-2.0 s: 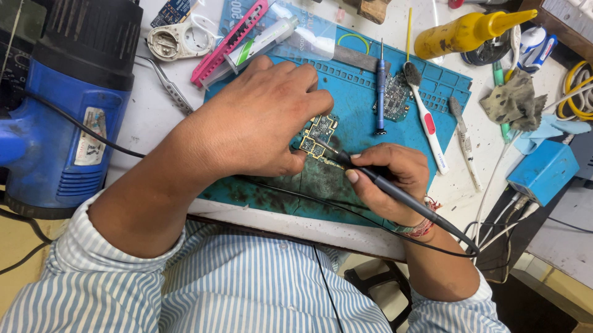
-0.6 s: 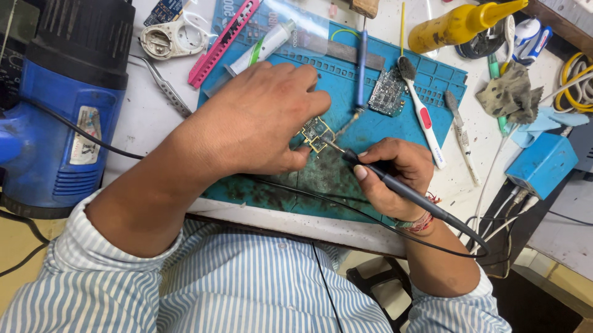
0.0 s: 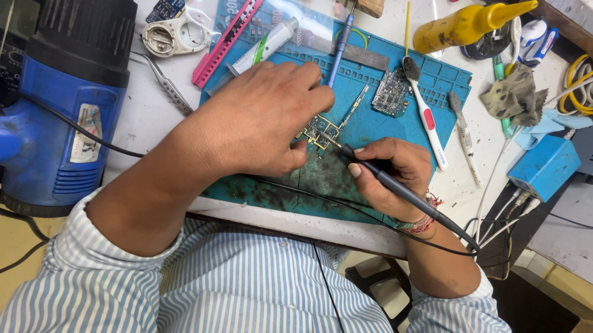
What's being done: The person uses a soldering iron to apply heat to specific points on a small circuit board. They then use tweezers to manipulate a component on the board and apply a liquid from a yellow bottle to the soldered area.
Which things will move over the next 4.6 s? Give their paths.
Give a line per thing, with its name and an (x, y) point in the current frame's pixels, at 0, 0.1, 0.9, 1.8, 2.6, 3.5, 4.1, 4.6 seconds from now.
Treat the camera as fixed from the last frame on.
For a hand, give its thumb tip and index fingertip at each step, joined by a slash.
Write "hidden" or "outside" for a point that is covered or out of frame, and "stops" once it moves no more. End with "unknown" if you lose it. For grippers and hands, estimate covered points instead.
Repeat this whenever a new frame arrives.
left hand: (294, 143)/(312, 108) (296, 144)/(325, 105) (292, 145)/(306, 109) stops

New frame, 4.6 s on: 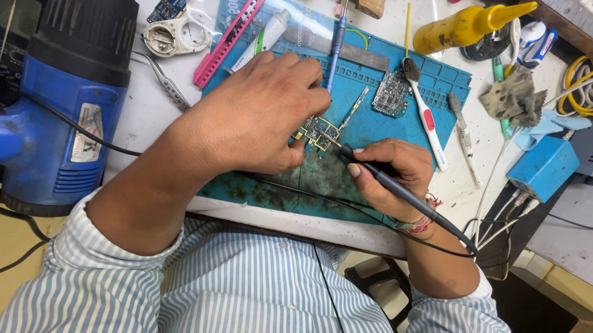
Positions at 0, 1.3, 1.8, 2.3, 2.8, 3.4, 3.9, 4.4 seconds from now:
black soldering iron: (387, 181) (387, 185) (390, 188) (421, 174) (423, 173) (392, 167) (420, 160) (427, 160)
small gold-edged circuit board with a long arm: (319, 131) (320, 132) (320, 133) (328, 139) (330, 142) (340, 140) (342, 137) (339, 135)
blue precision screwdriver: (336, 49) (336, 49) (336, 49) (336, 49) (336, 49) (336, 49) (386, 57) (392, 47)
left hand: (295, 143)/(308, 109) (295, 144)/(308, 108) (295, 144)/(309, 110) (312, 152)/(306, 120) (313, 159)/(310, 126) (321, 162)/(316, 148) (322, 113)/(358, 65) (329, 138)/(362, 110)
right hand: (354, 165)/(361, 155) (353, 168)/(360, 156) (356, 171)/(362, 161) (397, 147)/(404, 138) (401, 143)/(406, 123) (358, 145)/(377, 115) (401, 140)/(422, 107) (402, 140)/(427, 114)

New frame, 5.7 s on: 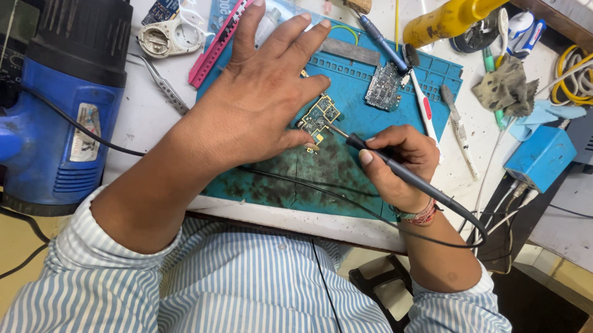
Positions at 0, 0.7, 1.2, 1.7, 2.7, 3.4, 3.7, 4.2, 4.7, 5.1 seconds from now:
black soldering iron: (400, 170) (390, 175) (394, 172) (394, 174) (397, 169) (393, 173) (393, 173) (391, 175) stops
right hand: (367, 152)/(374, 145) (356, 159)/(367, 152) (362, 153)/(371, 147) (362, 155)/(371, 149) (364, 152)/(374, 145) (360, 154)/(369, 147) (359, 154)/(368, 147) (357, 157)/(365, 150) stops

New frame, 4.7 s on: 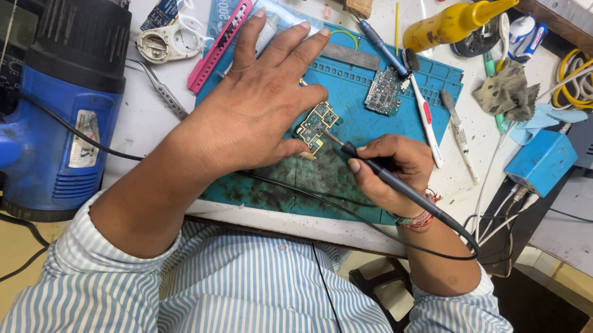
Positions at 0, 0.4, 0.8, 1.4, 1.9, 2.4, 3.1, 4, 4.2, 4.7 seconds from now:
left hand: (304, 150)/(313, 98) (304, 151)/(315, 98) (303, 152)/(314, 98) (303, 152)/(313, 99) (304, 152)/(315, 98) (304, 153)/(314, 99) (304, 153)/(317, 99) (290, 151)/(304, 113) (297, 150)/(307, 108) (298, 148)/(307, 110)

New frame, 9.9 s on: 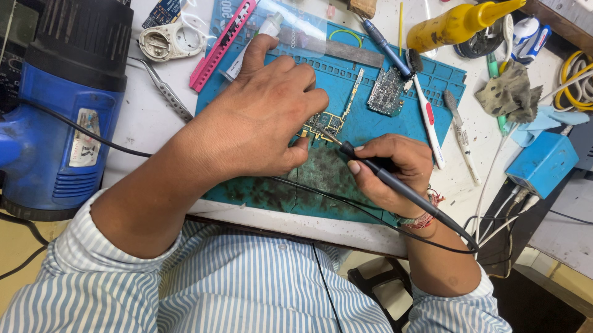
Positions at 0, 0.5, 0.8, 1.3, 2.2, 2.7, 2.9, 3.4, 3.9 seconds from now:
black soldering iron: (388, 179) (388, 179) (389, 180) (391, 182) (392, 181) (392, 177) (391, 177) (392, 177) (404, 179)
right hand: (355, 161)/(362, 152) (355, 162)/(363, 152) (354, 164)/(362, 152) (358, 165)/(364, 156) (357, 163)/(363, 154) (358, 159)/(366, 151) (357, 159)/(364, 149) (358, 158)/(365, 150) (371, 156)/(378, 150)

